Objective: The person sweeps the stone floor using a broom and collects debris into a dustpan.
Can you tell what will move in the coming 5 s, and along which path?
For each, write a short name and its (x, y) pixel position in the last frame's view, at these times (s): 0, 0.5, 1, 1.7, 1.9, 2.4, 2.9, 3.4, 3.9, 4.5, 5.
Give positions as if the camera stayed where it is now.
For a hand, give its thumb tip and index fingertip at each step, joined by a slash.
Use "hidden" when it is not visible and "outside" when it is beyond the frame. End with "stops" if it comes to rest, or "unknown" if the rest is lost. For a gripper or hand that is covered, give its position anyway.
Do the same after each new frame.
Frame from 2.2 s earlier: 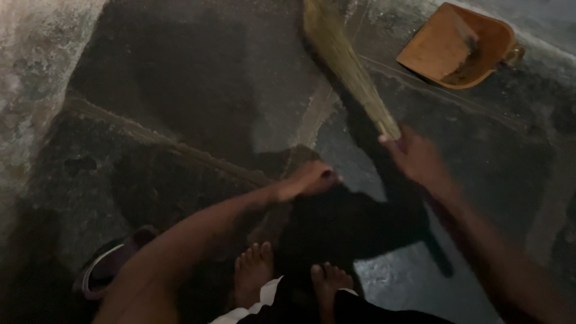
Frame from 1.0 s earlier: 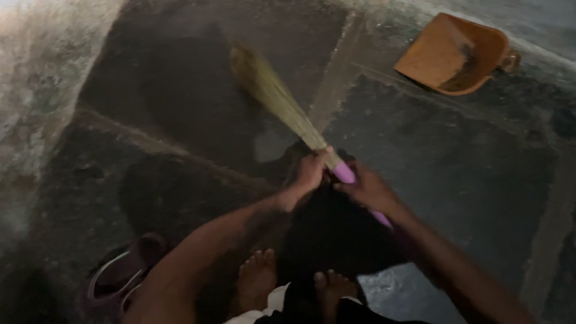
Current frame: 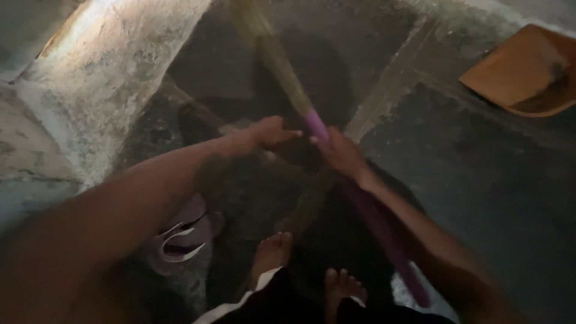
grass broom with pink handle: (311, 117) (301, 118) (313, 109) (272, 163) (261, 201) (167, 191) (89, 233) (58, 262) (92, 250) (96, 253) (101, 260)
left hand: (296, 144)/(302, 134) (249, 154)/(240, 151) (250, 151)/(240, 150) (256, 206)/(240, 207) (296, 224)/(289, 226) (240, 204)/(254, 207) (200, 194)/(208, 191) (162, 190)/(167, 186) (169, 197)/(175, 191) (161, 211)/(168, 204) (162, 217)/(171, 209)
right hand: (319, 143)/(325, 141) (306, 136)/(315, 137) (317, 126)/(326, 127) (289, 172)/(298, 166) (274, 195)/(282, 189) (187, 186)/(191, 173) (110, 223)/(100, 213) (70, 252)/(68, 241) (109, 237)/(96, 228) (113, 247)/(108, 237) (114, 251)/(122, 238)

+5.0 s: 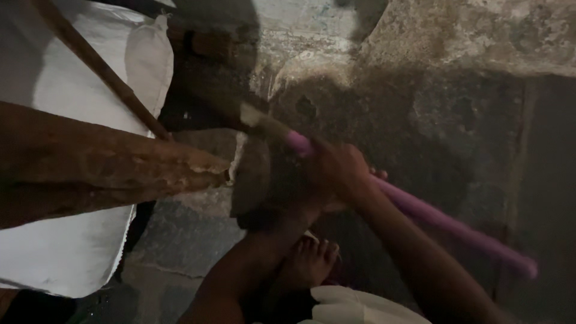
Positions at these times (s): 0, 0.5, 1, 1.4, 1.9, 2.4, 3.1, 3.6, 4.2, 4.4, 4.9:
grass broom with pink handle: (295, 140) (329, 176) (356, 217) (374, 210) (365, 213) (385, 206) (390, 190) (335, 172) (276, 126) (270, 137) (276, 147)
small brown bottle: (207, 44) (207, 44) (207, 44) (207, 44) (207, 44) (207, 44) (223, 47) (190, 33) (175, 24) (179, 14) (174, 20)
left hand: (351, 175)/(360, 179) (381, 217)/(388, 224) (395, 279)/(391, 282) (396, 290)/(391, 290) (392, 301)/(384, 299) (397, 299)/(386, 294) (255, 48)/(248, 36) (215, 35)/(208, 25) (187, 25)/(188, 25) (199, 20)/(201, 16) (200, 23)/(202, 17)
right hand: (314, 159)/(322, 150) (347, 208)/(351, 188) (375, 231)/(381, 228) (381, 230)/(388, 226) (373, 233)/(377, 226) (396, 227)/(402, 221) (399, 212)/(404, 201) (352, 192)/(354, 175) (286, 146)/(297, 135) (288, 155)/(293, 142) (290, 171)/(298, 152)

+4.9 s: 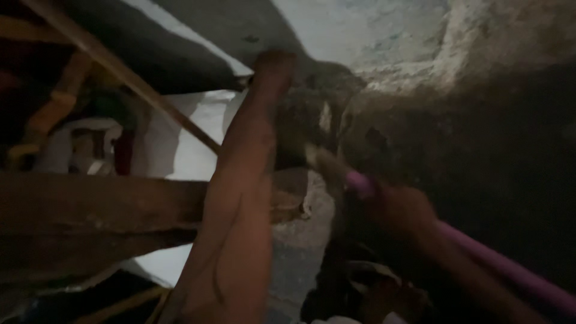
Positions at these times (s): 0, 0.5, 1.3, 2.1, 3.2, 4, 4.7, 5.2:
grass broom with pink handle: (353, 179) (324, 180) (346, 153) (418, 206) (477, 219) (485, 275) (497, 318) outside
small brown bottle: (265, 77) (266, 81) (271, 79) (276, 74) (291, 81) (370, 86) stops
left hand: (284, 76)/(285, 72) (285, 79)/(283, 74) (284, 81)/(282, 75) (291, 75)/(288, 69) (301, 80)/(297, 73) (376, 91)/(375, 76) (436, 75)/(438, 70) (446, 80)/(444, 79)
right hand: (369, 202)/(376, 184) (341, 196)/(349, 184) (355, 171)/(364, 171) (418, 228)/(423, 217) (486, 243)/(491, 246) (486, 299)/(495, 293) outside outside

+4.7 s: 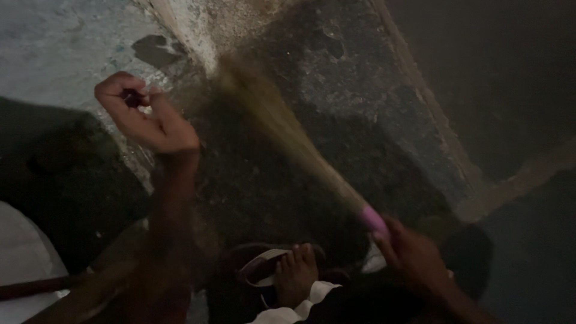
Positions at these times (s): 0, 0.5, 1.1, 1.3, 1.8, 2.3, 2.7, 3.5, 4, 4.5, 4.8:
grass broom with pink handle: (370, 216) (398, 226) (321, 186) (367, 213) (309, 208) (286, 171) (292, 185) (271, 191) (301, 219) (327, 213) (277, 158)
left hand: (149, 90)/(140, 88) (160, 90)/(154, 92) (169, 87)/(158, 90) (202, 76)/(192, 75) (245, 106)/(222, 92) (296, 184)/(308, 181) (301, 195)/(310, 197) (284, 209)/(299, 214) (309, 241)/(313, 244) (326, 237)/(328, 235) (286, 180)/(293, 182)
right hand: (372, 236)/(376, 224) (406, 242)/(411, 233) (333, 198)/(333, 204) (369, 228)/(368, 237) (316, 221)/(314, 226) (298, 191)/(305, 189) (301, 200)/(301, 199) (282, 210)/(285, 212) (305, 245)/(309, 243) (326, 231)/(324, 230) (289, 181)/(287, 185)

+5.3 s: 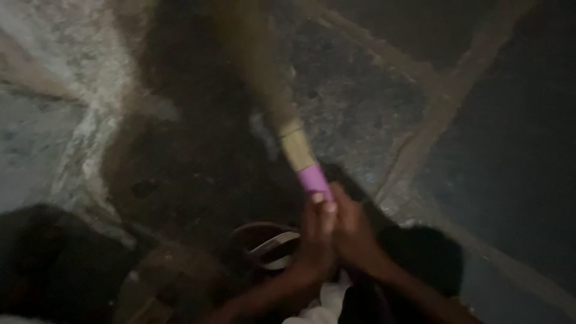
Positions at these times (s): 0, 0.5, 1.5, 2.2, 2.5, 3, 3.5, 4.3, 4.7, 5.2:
grass broom with pink handle: (311, 176) (347, 163) (354, 201) (408, 202) (451, 184) (449, 170) (505, 171) (511, 71) outside outside
left hand: (323, 200)/(330, 193) (361, 183)/(362, 173) (391, 223)/(387, 218) (409, 239)/(410, 256) (411, 238)/(411, 250) (430, 185)/(433, 188) (453, 197)/(456, 199) (417, 198)/(410, 198) (418, 215)/(413, 187) (389, 224)/(377, 207)
right hand: (323, 199)/(320, 201) (351, 185)/(346, 190) (371, 215)/(378, 215) (427, 215)/(433, 214) (467, 196)/(468, 198) (464, 184)/(471, 190) (516, 195)/(532, 194) (523, 100)/(537, 110) (352, 59)/(348, 20) (433, 25)/(423, 11)

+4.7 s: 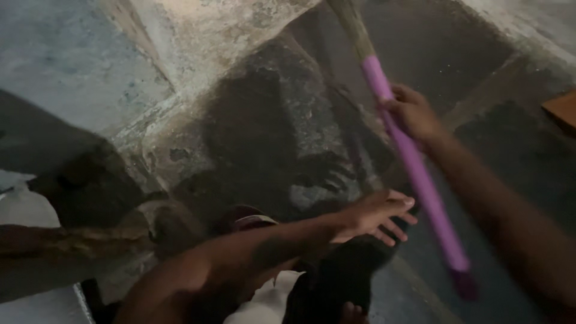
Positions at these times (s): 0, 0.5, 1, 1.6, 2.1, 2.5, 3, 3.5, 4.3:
grass broom with pink handle: (372, 66) (447, 83) outside outside outside outside outside outside (483, 101)
left hand: (409, 200)/(404, 203) (377, 246)/(368, 237) (380, 113)/(378, 123) outside outside outside outside (327, 57)/(316, 54) outside
right hand: (384, 107)/(384, 92) (429, 108)/(424, 104) (404, 114)/(405, 106) (448, 140)/(436, 141) (449, 140)/(435, 141) (453, 148)/(439, 148) (446, 147)/(430, 149) (438, 153)/(438, 140) (473, 132)/(488, 124)

